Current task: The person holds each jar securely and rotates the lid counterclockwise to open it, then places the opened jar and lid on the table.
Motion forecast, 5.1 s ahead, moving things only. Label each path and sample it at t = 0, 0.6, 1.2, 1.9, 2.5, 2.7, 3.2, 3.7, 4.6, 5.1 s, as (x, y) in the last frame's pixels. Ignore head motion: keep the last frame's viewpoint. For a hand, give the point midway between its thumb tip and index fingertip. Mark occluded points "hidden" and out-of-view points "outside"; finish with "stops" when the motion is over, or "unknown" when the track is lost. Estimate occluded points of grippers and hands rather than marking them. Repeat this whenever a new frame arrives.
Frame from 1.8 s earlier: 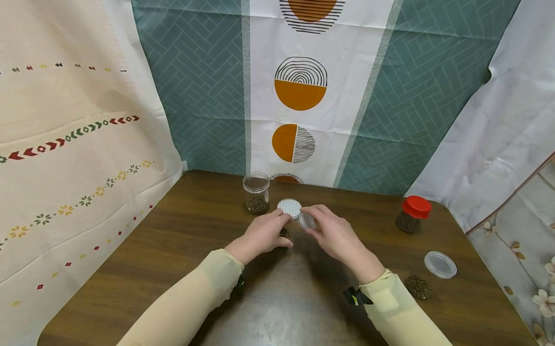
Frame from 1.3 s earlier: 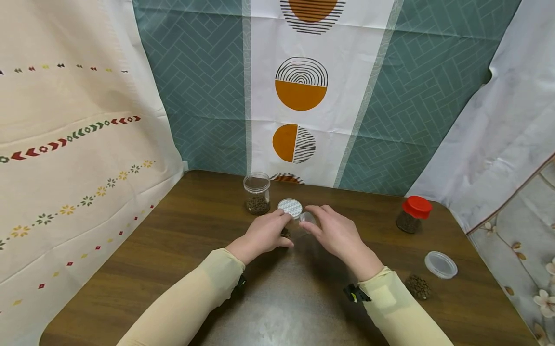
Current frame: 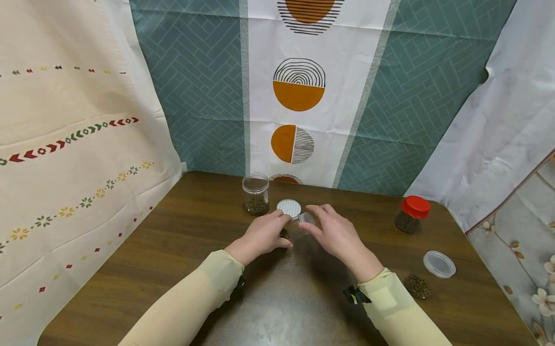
small clear jar of dried leaves: (292, 229) (293, 229) (292, 229) (293, 229) (294, 229) (294, 229) (294, 229) (292, 229) (278, 225) (267, 221)
small clear plastic lid: (305, 219) (306, 220) (307, 221) (306, 220) (307, 220) (308, 222) (309, 222) (311, 221) (316, 221) (310, 223)
left hand: (289, 235) (290, 236) (290, 235) (289, 235) (290, 236) (290, 236) (290, 236) (289, 236) (275, 233) (267, 226)

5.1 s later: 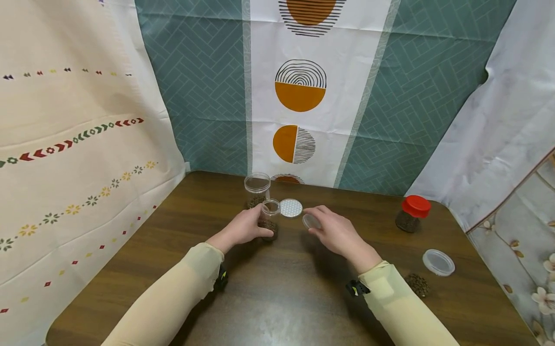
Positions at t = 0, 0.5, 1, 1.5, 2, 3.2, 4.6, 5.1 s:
small clear jar of dried leaves: (269, 220) (262, 215) (257, 213) (255, 213) (255, 213) (253, 214) hidden (252, 209)
small clear plastic lid: (311, 222) (302, 222) (292, 226) (287, 228) stops
left hand: (268, 225) (261, 220) (257, 217) (255, 217) (254, 218) (250, 218) (278, 216) (288, 223)
right hand: (304, 222) (297, 223) (287, 228) (283, 230) (282, 231) (283, 234) (307, 233) (330, 244)

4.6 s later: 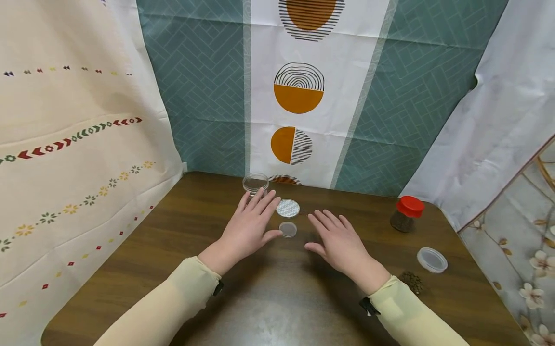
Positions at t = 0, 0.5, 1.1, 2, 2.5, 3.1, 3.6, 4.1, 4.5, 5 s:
left hand: (277, 216) (287, 223) (295, 226) stops
right hand: (306, 232) (328, 242) (370, 253) (407, 248) (407, 250) (385, 244) (356, 234) (330, 228) (320, 227) (313, 224)

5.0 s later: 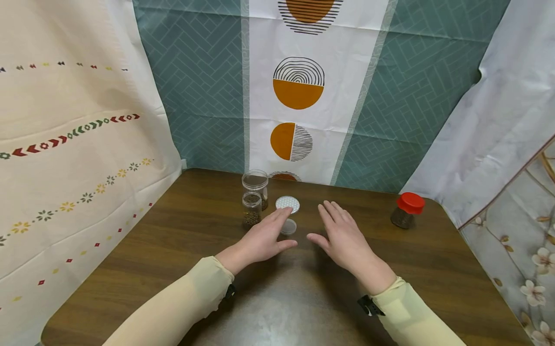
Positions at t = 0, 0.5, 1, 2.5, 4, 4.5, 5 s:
clear jar of dried leaves with wide translucent lid: (331, 239) (331, 239) (331, 239) (338, 238) (316, 236) (309, 237) (308, 237)
left hand: (292, 226) (299, 226) (306, 227) (331, 242) (308, 245) (301, 246) (299, 246)
right hand: (313, 222) (331, 229) (334, 235) (349, 240) (330, 244) (323, 243) (316, 229)

